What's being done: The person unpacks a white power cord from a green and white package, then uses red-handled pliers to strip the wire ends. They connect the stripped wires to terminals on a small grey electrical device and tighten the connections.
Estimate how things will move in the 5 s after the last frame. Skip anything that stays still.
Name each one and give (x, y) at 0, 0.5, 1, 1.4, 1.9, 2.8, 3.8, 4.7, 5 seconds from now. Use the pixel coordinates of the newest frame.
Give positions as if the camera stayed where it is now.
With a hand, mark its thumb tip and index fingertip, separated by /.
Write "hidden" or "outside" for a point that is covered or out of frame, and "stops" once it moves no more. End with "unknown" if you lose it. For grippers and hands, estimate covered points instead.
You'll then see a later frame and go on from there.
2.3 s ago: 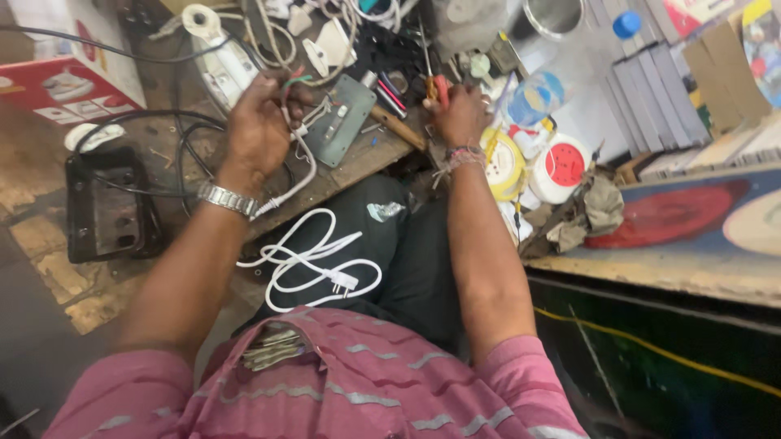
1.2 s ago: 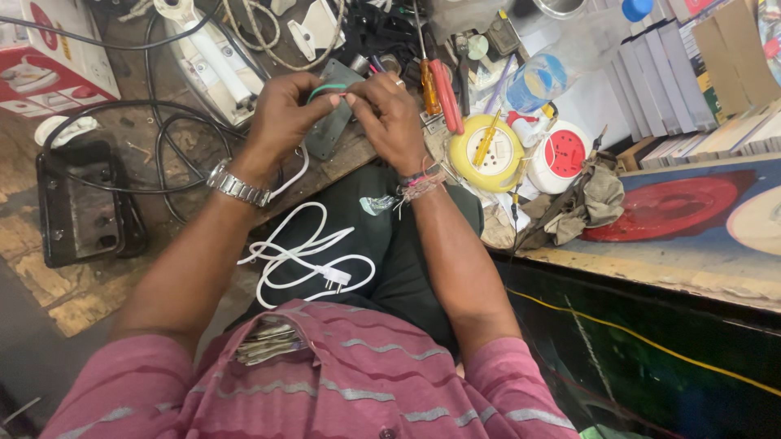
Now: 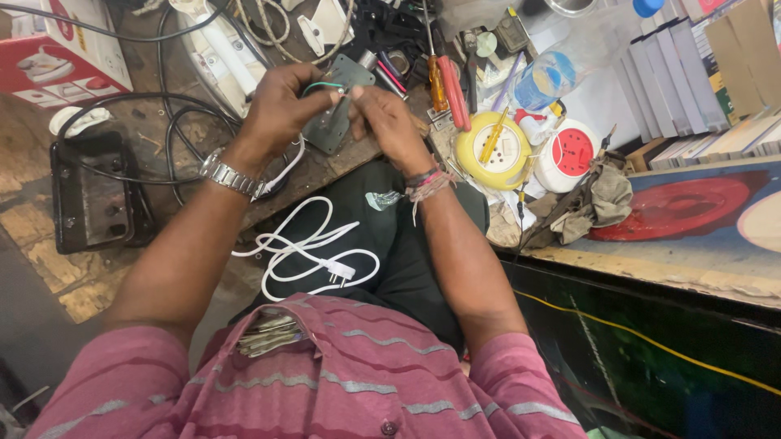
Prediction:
grey electrical device plate: (334, 107) (334, 107) (334, 107) (343, 101) (341, 101) (335, 100) (340, 53) stops
left hand: (335, 96)/(334, 95) (338, 101)/(332, 99) (328, 61)/(326, 59) (311, 116)/(304, 98) (305, 113)/(302, 99) (299, 72)/(310, 87) (311, 53)/(313, 57) stops
right hand: (354, 89)/(347, 108) (350, 100)/(350, 93) (338, 120)/(337, 103) (358, 123)/(361, 104) (349, 102)/(364, 80) (355, 104)/(348, 92) (339, 105)/(332, 104) (325, 91)/(314, 106) (331, 88)/(319, 104)

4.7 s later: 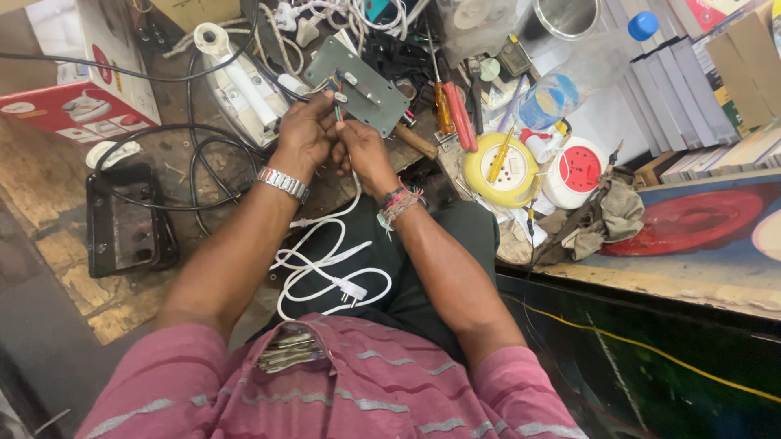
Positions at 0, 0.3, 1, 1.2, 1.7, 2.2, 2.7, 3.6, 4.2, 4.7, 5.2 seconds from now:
grey electrical device plate: (358, 87) (356, 86) (357, 93) (356, 97) (355, 94) (352, 94) (360, 91) (361, 92) (363, 83) (369, 88) (366, 123)
left hand: (331, 85)/(330, 86) (331, 84)/(331, 86) (339, 100)/(341, 113) (337, 100)/(338, 108) (335, 99)/(334, 104) (330, 98)/(329, 100) (332, 94)/(337, 99) (341, 103)/(343, 107) (339, 91)/(345, 91) (343, 94)/(347, 101) (344, 108)/(347, 112)
right hand: (338, 118)/(328, 132) (344, 116)/(332, 131) (343, 111)/(328, 124) (336, 127)/(324, 124) (342, 127)/(339, 135) (334, 142)/(337, 135) (345, 133)/(347, 134) (351, 113)/(358, 114) (341, 134)/(356, 133) (349, 122)/(351, 125) (362, 134)/(380, 100)

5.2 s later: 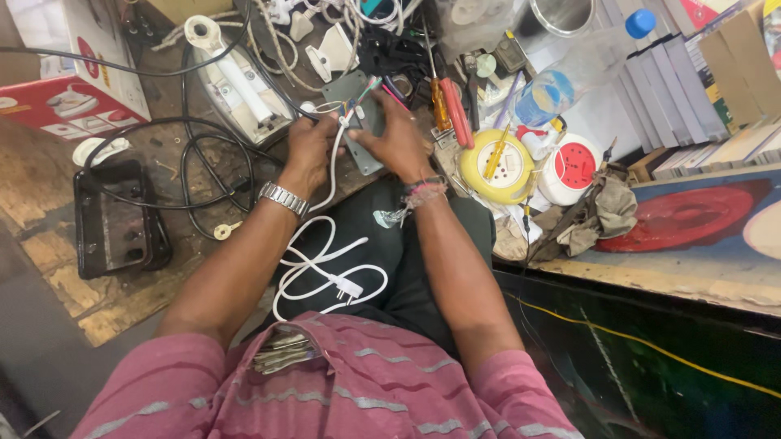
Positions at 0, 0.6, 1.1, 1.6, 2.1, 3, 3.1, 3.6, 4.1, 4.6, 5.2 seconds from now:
left hand: (338, 104)/(341, 108) (351, 123)/(346, 113) (353, 117)/(350, 112) (350, 119)/(348, 106) (353, 115)/(344, 103) (343, 104)/(337, 92) (340, 101)/(334, 93) (331, 91)/(326, 91) (335, 102)/(335, 97) (330, 103)/(331, 104) (332, 101)/(333, 104)
right hand: (357, 130)/(375, 96) (357, 123)/(370, 110) (360, 128)/(368, 112) (358, 127)/(365, 109) (361, 129)/(365, 112) (351, 128)/(362, 108) (351, 129)/(363, 110) (344, 130)/(361, 112) (342, 137)/(358, 117) (356, 114)/(360, 95) (341, 127)/(341, 117)

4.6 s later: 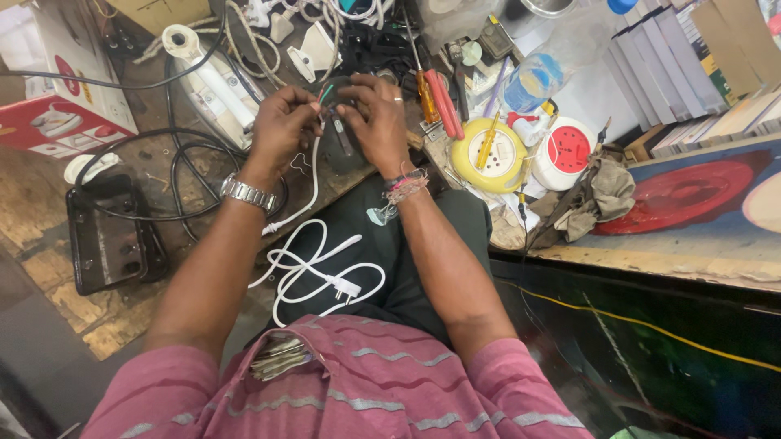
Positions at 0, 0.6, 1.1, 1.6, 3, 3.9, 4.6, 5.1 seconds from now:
left hand: (317, 102)/(317, 103) (319, 100)/(319, 103) (320, 105)/(318, 105) (325, 111)/(323, 111) (322, 112)/(323, 110) (330, 113)/(330, 113) (333, 115)/(333, 114) (335, 114)/(337, 111)
right hand: (343, 111)/(345, 92) (330, 126)/(329, 115) (348, 115)/(347, 104) (336, 117)/(341, 112) (375, 151)/(368, 142) (362, 116)/(358, 100) (352, 118)/(352, 103) (354, 112)/(365, 106)

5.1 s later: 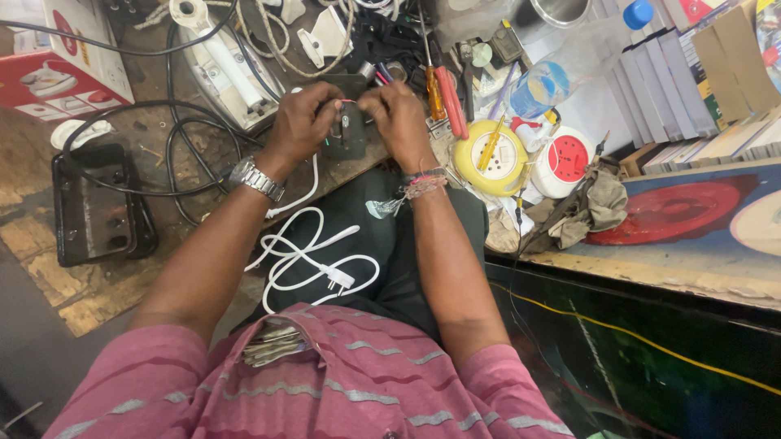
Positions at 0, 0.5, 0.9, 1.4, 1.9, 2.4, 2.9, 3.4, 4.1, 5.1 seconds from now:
right hand: (358, 102)/(368, 97) (367, 101)/(366, 93) (369, 107)/(370, 95) (369, 106)/(369, 97) (360, 106)/(359, 96) (359, 110)/(361, 99) (356, 109)/(353, 96) (357, 105)/(358, 93) (341, 101)/(344, 96) (352, 104)/(353, 100)

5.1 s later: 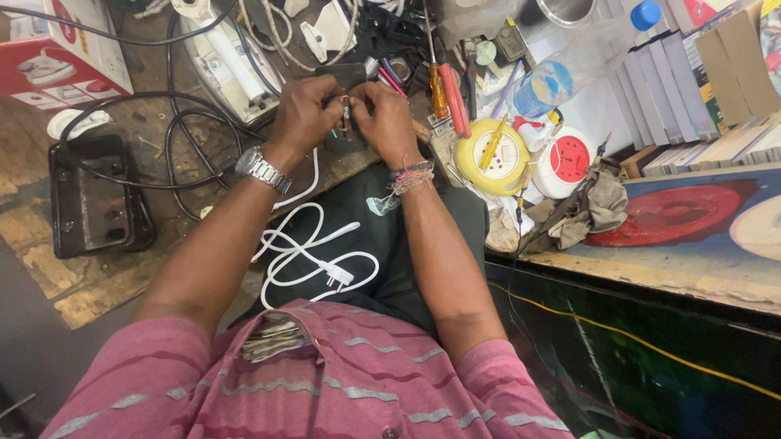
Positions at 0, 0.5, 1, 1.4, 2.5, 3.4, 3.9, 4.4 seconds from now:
red-handled pliers: (453, 95) (453, 95) (453, 95) (453, 95) (453, 95) (453, 95) (448, 81) (461, 112)
right hand: (354, 100)/(356, 96) (356, 84)/(355, 90) (360, 104)/(357, 89) (360, 88)/(360, 96) (370, 100)/(375, 88) (358, 105)/(358, 96) (446, 96)/(462, 96) (458, 144)/(452, 136)

